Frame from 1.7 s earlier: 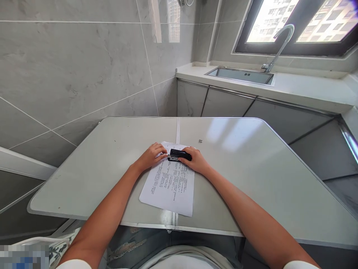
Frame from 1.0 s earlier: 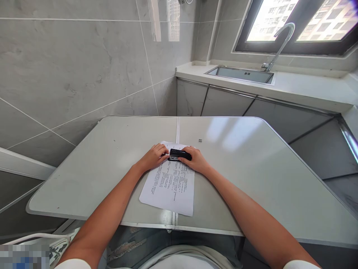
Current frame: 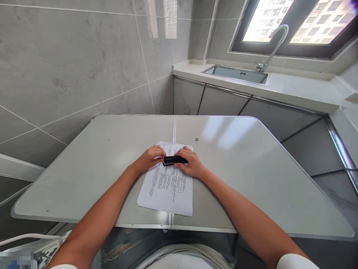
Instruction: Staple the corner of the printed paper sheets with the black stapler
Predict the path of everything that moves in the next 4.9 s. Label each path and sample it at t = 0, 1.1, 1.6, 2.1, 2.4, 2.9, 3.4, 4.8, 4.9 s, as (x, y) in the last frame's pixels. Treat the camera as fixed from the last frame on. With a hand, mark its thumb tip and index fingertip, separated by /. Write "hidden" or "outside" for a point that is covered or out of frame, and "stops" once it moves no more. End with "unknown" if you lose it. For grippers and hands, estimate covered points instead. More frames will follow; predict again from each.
black stapler: (175, 160) (207, 167) (198, 164) (196, 165) (195, 165) (195, 165) (195, 165) (203, 162) (205, 158)
printed paper sheets: (167, 181) (169, 171) (170, 175) stops
left hand: (167, 158)/(165, 159) (170, 167)/(174, 156) (171, 171)/(177, 161) stops
right hand: (175, 163)/(175, 160) (205, 170)/(199, 163) (201, 167)/(192, 160) (200, 168)/(189, 161) (199, 168)/(188, 162) (200, 168)/(189, 162) (199, 167)/(189, 161) (201, 165)/(201, 161) (204, 161)/(207, 161)

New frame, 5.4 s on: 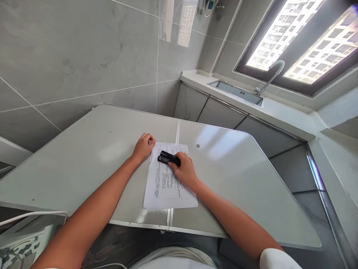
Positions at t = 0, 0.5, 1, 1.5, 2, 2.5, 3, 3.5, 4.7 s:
black stapler: (169, 158) (192, 167) (199, 171) (189, 174) (167, 167) (149, 160) stops
printed paper sheets: (170, 177) (193, 186) (200, 188) (191, 192) (168, 185) (148, 178) (149, 180) (149, 177) (176, 182)
left hand: (155, 140)/(154, 142) (154, 140)/(152, 142) (154, 140)/(153, 143) (154, 141)/(153, 144) (148, 136)/(148, 139) (144, 134)/(144, 137) (153, 145)/(153, 145) (152, 140)/(151, 142) (162, 155)/(165, 157)
right hand: (173, 161)/(176, 161) (193, 171)/(197, 170) (199, 156)/(198, 150) (178, 158)/(178, 144) (160, 152)/(162, 141) (147, 142)/(154, 134) (167, 146)/(169, 145) (169, 158)/(171, 144) (192, 164)/(185, 163)

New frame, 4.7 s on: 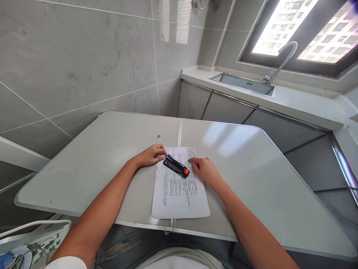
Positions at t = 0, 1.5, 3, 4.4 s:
black stapler: (176, 167) (179, 157) (178, 156) (173, 162)
left hand: (164, 157)/(167, 157) (168, 162)/(166, 158) (163, 143)/(170, 148) (169, 162)/(175, 149)
right hand: (195, 163)/(188, 163) (184, 161)/(188, 157) (185, 167)/(177, 165) (172, 173)/(164, 164)

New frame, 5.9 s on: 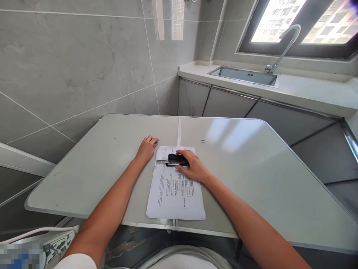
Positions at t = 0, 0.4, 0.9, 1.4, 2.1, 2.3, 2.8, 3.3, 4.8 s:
black stapler: (177, 160) (185, 153) (185, 153) (185, 153) (184, 153) (184, 153) (186, 154) (185, 158) (213, 189)
printed paper sheets: (176, 184) (176, 184) (176, 184) (176, 184) (176, 184) (176, 184) (176, 184) (176, 184) (170, 175)
left hand: (155, 144)/(160, 141) (156, 144)/(160, 144) (165, 148)/(169, 146) (166, 148)/(173, 146) (169, 152)/(172, 151) (168, 152)/(172, 151) (166, 153)/(167, 154) (174, 158)/(173, 156) (175, 162)/(177, 153)
right hand: (179, 163)/(177, 153) (186, 156)/(185, 150) (186, 156)/(185, 149) (187, 156)/(185, 149) (187, 156)/(185, 149) (187, 156)/(185, 149) (186, 157)/(186, 151) (186, 161)/(185, 154) (206, 193)/(203, 185)

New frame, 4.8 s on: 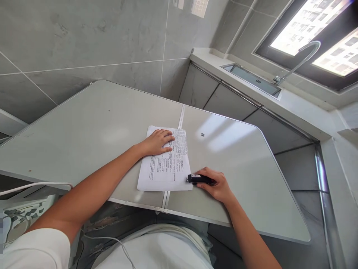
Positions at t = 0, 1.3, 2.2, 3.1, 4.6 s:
black stapler: (201, 180) (196, 172) (197, 167) (195, 165) (214, 158)
printed paper sheets: (166, 160) (159, 168) (163, 168) stops
left hand: (172, 149)/(175, 141) (175, 167)/(187, 157) (182, 172)/(190, 153) (184, 172)/(192, 153) (182, 162)/(188, 144)
right hand: (199, 183)/(197, 175) (196, 175)/(194, 166) (198, 170)/(194, 161) (198, 169)/(191, 161) (214, 161)/(216, 157)

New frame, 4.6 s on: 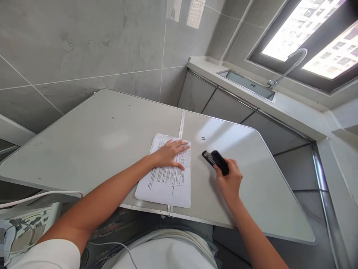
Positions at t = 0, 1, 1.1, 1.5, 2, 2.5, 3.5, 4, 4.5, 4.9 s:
black stapler: (216, 161) (203, 165) (204, 167) (196, 167) (179, 164) (152, 152) (154, 152) (167, 153) (164, 152) (155, 153)
printed paper sheets: (166, 171) (198, 181) (198, 181) (191, 182) (177, 181) (146, 166) (149, 166) (159, 166) (154, 164) (157, 163)
left hand: (185, 166)/(190, 148) (150, 120)/(142, 130) (150, 120)/(142, 130) (148, 119)/(142, 129) (148, 119)/(143, 129) (140, 114)/(137, 124) (155, 131)/(154, 132) (163, 143)/(171, 143) (156, 143)/(166, 143) (152, 148)/(157, 144)
right hand: (216, 164)/(218, 160) (206, 167)/(206, 162) (214, 158)/(211, 154) (184, 149)/(187, 138) (166, 147)/(167, 134) (147, 134)/(153, 125) (171, 149)/(165, 150) (183, 152)/(179, 155) (177, 162)/(171, 155) (179, 157)/(175, 150)

